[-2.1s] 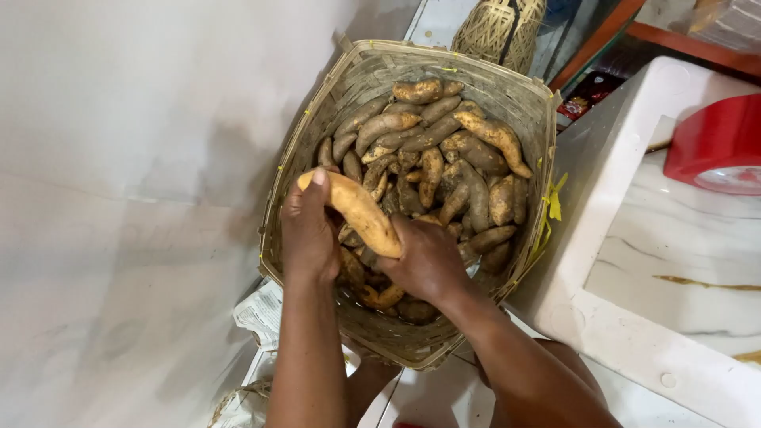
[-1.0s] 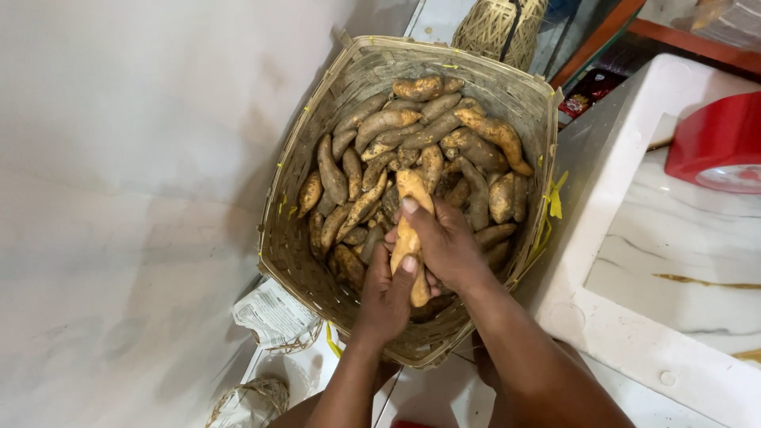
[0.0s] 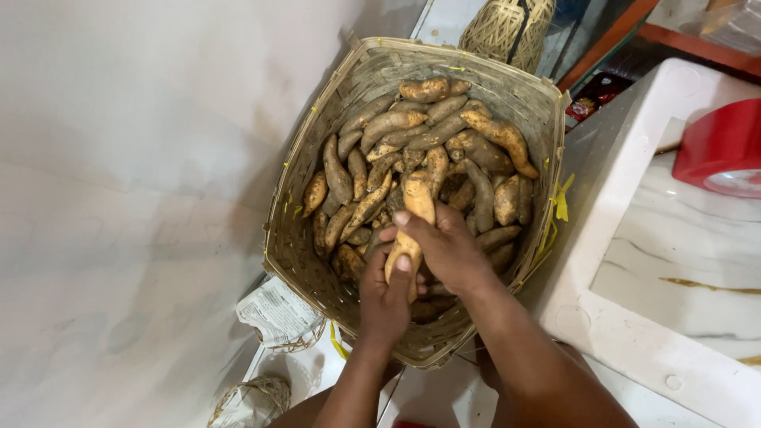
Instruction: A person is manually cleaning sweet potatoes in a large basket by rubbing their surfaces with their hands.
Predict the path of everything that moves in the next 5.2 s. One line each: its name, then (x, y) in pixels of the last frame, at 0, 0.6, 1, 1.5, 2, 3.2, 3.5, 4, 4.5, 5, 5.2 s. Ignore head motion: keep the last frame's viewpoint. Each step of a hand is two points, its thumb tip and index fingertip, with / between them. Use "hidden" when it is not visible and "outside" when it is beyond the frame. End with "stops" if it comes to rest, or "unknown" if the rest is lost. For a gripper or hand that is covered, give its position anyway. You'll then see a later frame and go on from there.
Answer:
left hand: (402, 255)/(412, 250) (426, 262)/(425, 246) (434, 295)/(433, 263) (438, 274)/(416, 246) (430, 268)/(414, 243) (434, 282)/(420, 248) (435, 292)/(426, 255) (431, 290)/(406, 246) (434, 277)/(404, 246) (433, 266)/(410, 247) (430, 276)/(414, 255)
right hand: (397, 216)/(395, 224) (397, 228)/(397, 226) (393, 250)/(392, 219) (389, 241)/(393, 215) (384, 244)/(388, 228) (399, 215)/(392, 240) (411, 208)/(406, 240) (411, 205)/(428, 238) (411, 216)/(412, 224) (395, 223)/(402, 226) (404, 223)/(415, 235)

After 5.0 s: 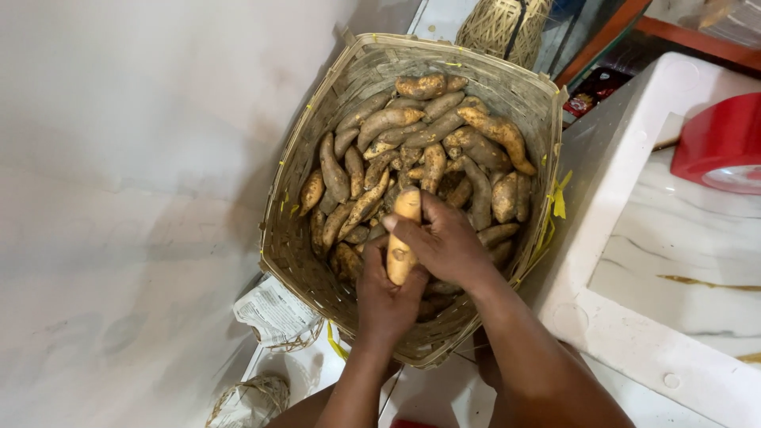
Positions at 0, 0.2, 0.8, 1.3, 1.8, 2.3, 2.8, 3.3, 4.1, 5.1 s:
long pale orange sweet potato: (403, 240) (410, 245) (422, 249) (419, 235) (417, 226) (434, 241) (424, 241) (434, 249) (431, 246) (422, 251)
left hand: (430, 264)/(406, 245) (427, 274)/(411, 253) (410, 253)/(436, 254) (413, 235)/(426, 225) (403, 232)/(421, 225) (414, 243)/(437, 241) (382, 222)/(413, 201) (412, 261)/(439, 218) (437, 266)/(434, 265) (435, 271)/(409, 243)
right hand: (390, 221)/(398, 224) (400, 221)/(411, 233) (422, 187)/(399, 220) (423, 185)/(399, 210) (408, 194)/(402, 186) (440, 174)/(416, 204) (430, 192)/(405, 208) (461, 185)/(421, 208) (407, 221)/(414, 221) (402, 209)/(410, 224)

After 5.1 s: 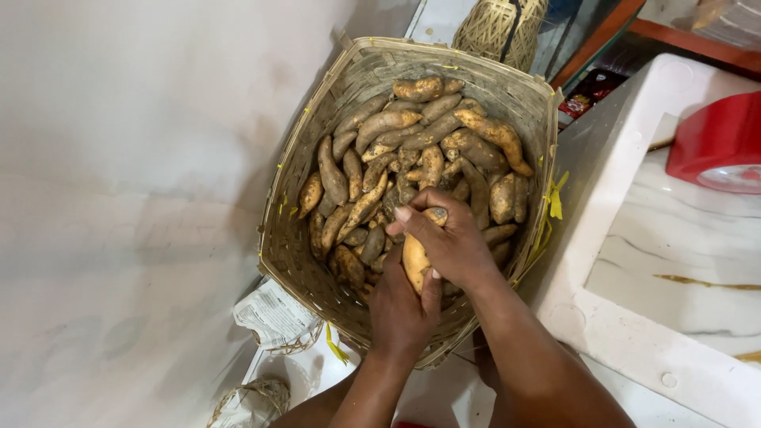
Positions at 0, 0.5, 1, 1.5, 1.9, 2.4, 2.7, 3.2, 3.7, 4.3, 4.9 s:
long pale orange sweet potato: (419, 252) (412, 244) (407, 253) (401, 252) (400, 248) (398, 245) (410, 245) (409, 244) (396, 240) (407, 243) (405, 254)
left hand: (432, 272)/(406, 245) (429, 271)/(406, 241) (424, 268)/(413, 232) (375, 254)/(406, 242) (375, 242)/(405, 229) (377, 242)/(404, 230) (387, 248)/(414, 239) (386, 248)/(411, 238) (374, 242)/(400, 231) (400, 248)/(417, 235) (433, 276)/(420, 261)
right hand: (398, 211)/(407, 226) (401, 205)/(390, 204) (395, 211)/(384, 207) (382, 255)/(378, 213) (381, 237)/(375, 213) (378, 244)/(377, 220) (405, 194)/(391, 218) (412, 188)/(396, 223) (389, 228)/(384, 216) (406, 200)/(387, 207) (404, 211)/(380, 204)

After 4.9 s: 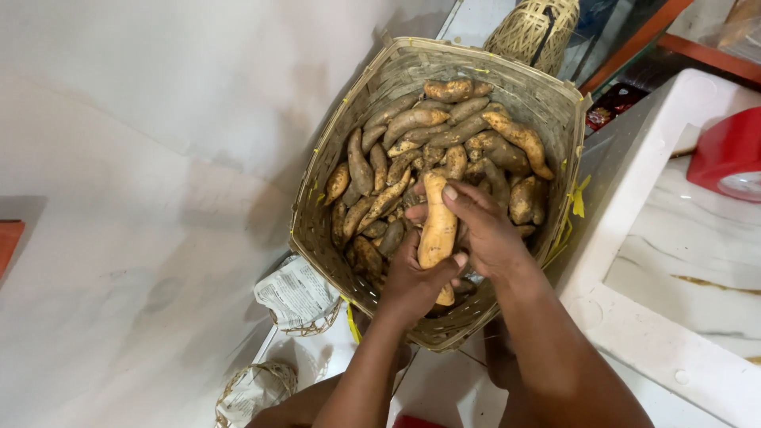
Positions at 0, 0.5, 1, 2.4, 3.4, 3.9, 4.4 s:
long pale orange sweet potato: (439, 234) (442, 239) (442, 232) (446, 246) (454, 261) (454, 249) (456, 260)
left hand: (465, 256)/(450, 244) (458, 270)/(450, 243) (421, 229)/(450, 240) (433, 242)/(454, 259) (434, 252)/(462, 280) (438, 245)/(462, 261) (437, 249)/(464, 273)
right hand: (443, 192)/(417, 187) (429, 202)/(424, 207) (415, 207)/(421, 210) (441, 199)/(426, 223) (443, 215)/(445, 228) (436, 215)/(435, 225) (442, 226)/(441, 229)

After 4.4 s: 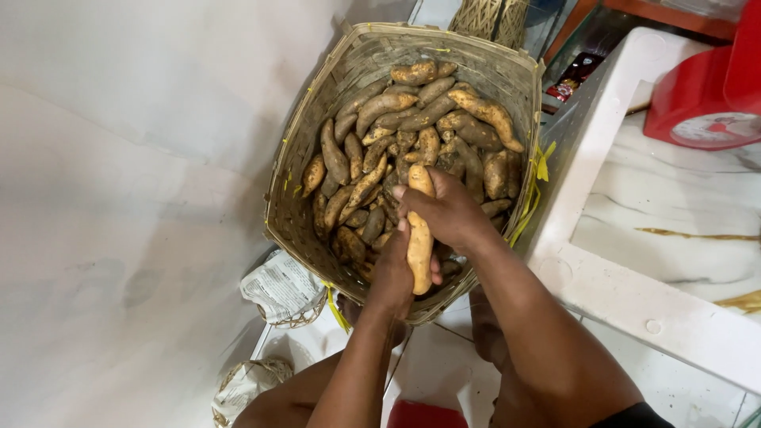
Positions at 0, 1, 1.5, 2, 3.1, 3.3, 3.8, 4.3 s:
long pale orange sweet potato: (420, 228) (411, 220) (404, 216) (404, 217) (408, 219) (417, 223) (419, 215) (428, 248)
left hand: (402, 220)/(432, 242) (400, 227)/(413, 236) (386, 215)/(412, 225) (388, 217)/(414, 229) (396, 213)/(417, 220) (420, 223)/(417, 220) (437, 251)/(411, 218) (439, 298)/(444, 274)
right hand: (400, 193)/(401, 198) (398, 178)/(397, 198) (401, 187)/(394, 175) (394, 185)/(393, 180) (400, 175)/(392, 176) (391, 193)/(393, 193) (399, 167)/(407, 187) (407, 214)/(418, 220)

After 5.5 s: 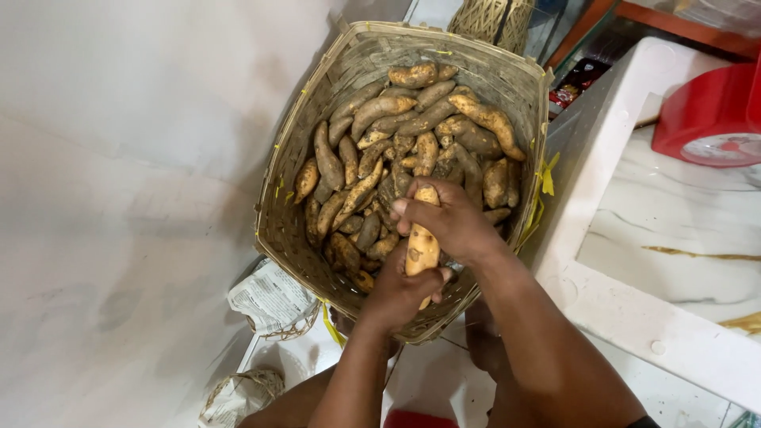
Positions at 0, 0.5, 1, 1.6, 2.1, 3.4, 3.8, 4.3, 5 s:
long pale orange sweet potato: (423, 244) (427, 243) (426, 243) (419, 235) (405, 226) (406, 227) (405, 227) (405, 223) (353, 197)
left hand: (444, 274)/(443, 263) (451, 275)/(449, 259) (452, 270)/(448, 258) (448, 261)/(438, 243) (429, 253)/(414, 236) (396, 230)/(410, 211) (402, 231)/(418, 231) (409, 229)/(415, 219) (370, 180)/(341, 162)
right hand: (395, 206)/(405, 214) (419, 179)/(404, 208) (422, 176)/(405, 204) (423, 171)/(397, 197) (383, 214)/(383, 197) (384, 215)/(387, 206) (394, 204)/(395, 197) (402, 182)/(398, 182) (384, 247)/(383, 220)

